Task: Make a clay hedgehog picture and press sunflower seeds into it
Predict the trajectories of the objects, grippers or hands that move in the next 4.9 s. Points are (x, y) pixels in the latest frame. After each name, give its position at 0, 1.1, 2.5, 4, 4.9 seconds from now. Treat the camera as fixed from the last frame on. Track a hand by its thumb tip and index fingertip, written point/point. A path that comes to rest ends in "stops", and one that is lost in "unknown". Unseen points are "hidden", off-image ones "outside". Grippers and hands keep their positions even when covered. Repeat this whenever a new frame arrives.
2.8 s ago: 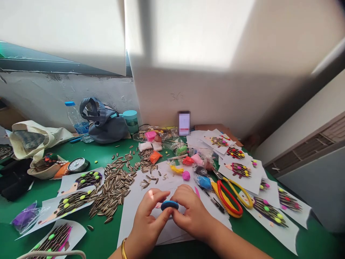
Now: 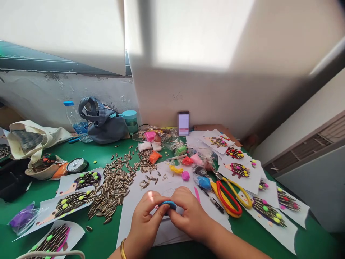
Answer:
right hand: (167, 209)/(165, 210) (167, 207)/(163, 207) (168, 209)/(164, 207) (170, 207)/(168, 211) (171, 205)/(172, 210)

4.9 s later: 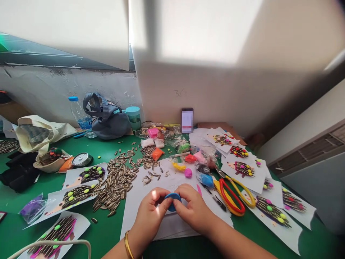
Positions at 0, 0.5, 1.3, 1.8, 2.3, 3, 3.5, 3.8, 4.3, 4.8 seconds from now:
left hand: (172, 198)/(172, 197) (170, 199)/(171, 197) (171, 197)/(168, 191) (172, 196)/(171, 194) (171, 194)/(170, 194) (172, 196)/(173, 198) (169, 194)/(169, 192) (169, 197)/(172, 193) (171, 198)/(170, 190) (170, 197)/(170, 189)
right hand: (174, 201)/(175, 206) (174, 201)/(175, 206) (174, 199)/(174, 201) (174, 196)/(172, 193) (176, 196)/(169, 192) (177, 196)/(175, 196) (174, 198)/(174, 196) (174, 199)/(174, 202) (172, 200)/(171, 201) (171, 201)/(169, 202)

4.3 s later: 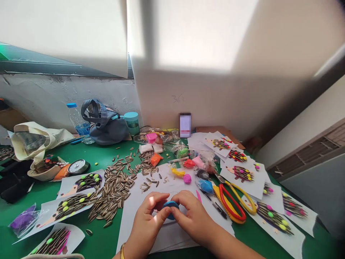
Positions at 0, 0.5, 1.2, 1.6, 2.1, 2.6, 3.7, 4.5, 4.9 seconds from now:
left hand: (170, 207)/(169, 198) (169, 205)/(168, 197) (168, 205)/(170, 204) (169, 206)/(168, 200) (170, 206)/(169, 198) (172, 208)/(168, 193) (170, 204)/(164, 196) (171, 206)/(165, 205) (170, 204)/(169, 203)
right hand: (171, 208)/(170, 209) (170, 209)/(168, 210) (171, 211)/(170, 215) (171, 209)/(167, 209) (172, 208)/(170, 211) (171, 206)/(169, 208) (169, 211)/(170, 209) (174, 205)/(173, 207) (174, 204)/(165, 200)

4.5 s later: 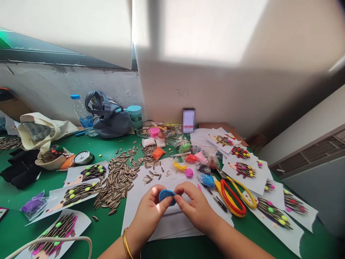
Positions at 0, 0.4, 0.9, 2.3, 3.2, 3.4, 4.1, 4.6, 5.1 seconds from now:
blue clay piece: (167, 197) (168, 201) (168, 201) (170, 200) (172, 199) (171, 197) (169, 202) (171, 209) (171, 200)
left hand: (174, 197)/(168, 197) (172, 195)/(171, 194) (170, 192)/(171, 191) (169, 192)/(170, 191) (171, 193)/(171, 191) (168, 190)/(168, 188) (173, 196)/(173, 197) (178, 202)/(176, 204) (175, 199)/(171, 187)
right hand: (176, 196)/(175, 198) (177, 196)/(168, 192) (178, 196)/(168, 192) (176, 196)/(172, 191) (175, 199)/(171, 196) (174, 199)/(171, 194) (175, 200)/(166, 191) (177, 200)/(164, 199) (176, 191)/(171, 192)

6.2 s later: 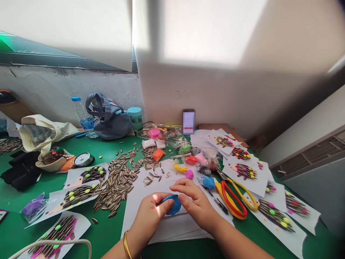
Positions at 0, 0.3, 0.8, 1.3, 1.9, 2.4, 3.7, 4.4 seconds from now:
blue clay piece: (172, 204) (173, 203) (172, 206) (173, 205) (172, 203) (172, 196) (168, 199) (168, 193)
left hand: (175, 198)/(177, 199) (174, 197)/(174, 188) (179, 202)/(180, 203) (174, 195)/(174, 208) (173, 194)/(177, 197) (174, 197)/(172, 193) (171, 193)/(170, 194) (171, 195)/(165, 192)
right hand: (179, 195)/(169, 190) (176, 194)/(172, 194) (179, 200)/(167, 195) (181, 192)/(171, 191) (174, 197)/(172, 191) (176, 195)/(176, 195) (173, 200)/(170, 195) (174, 195)/(173, 198)

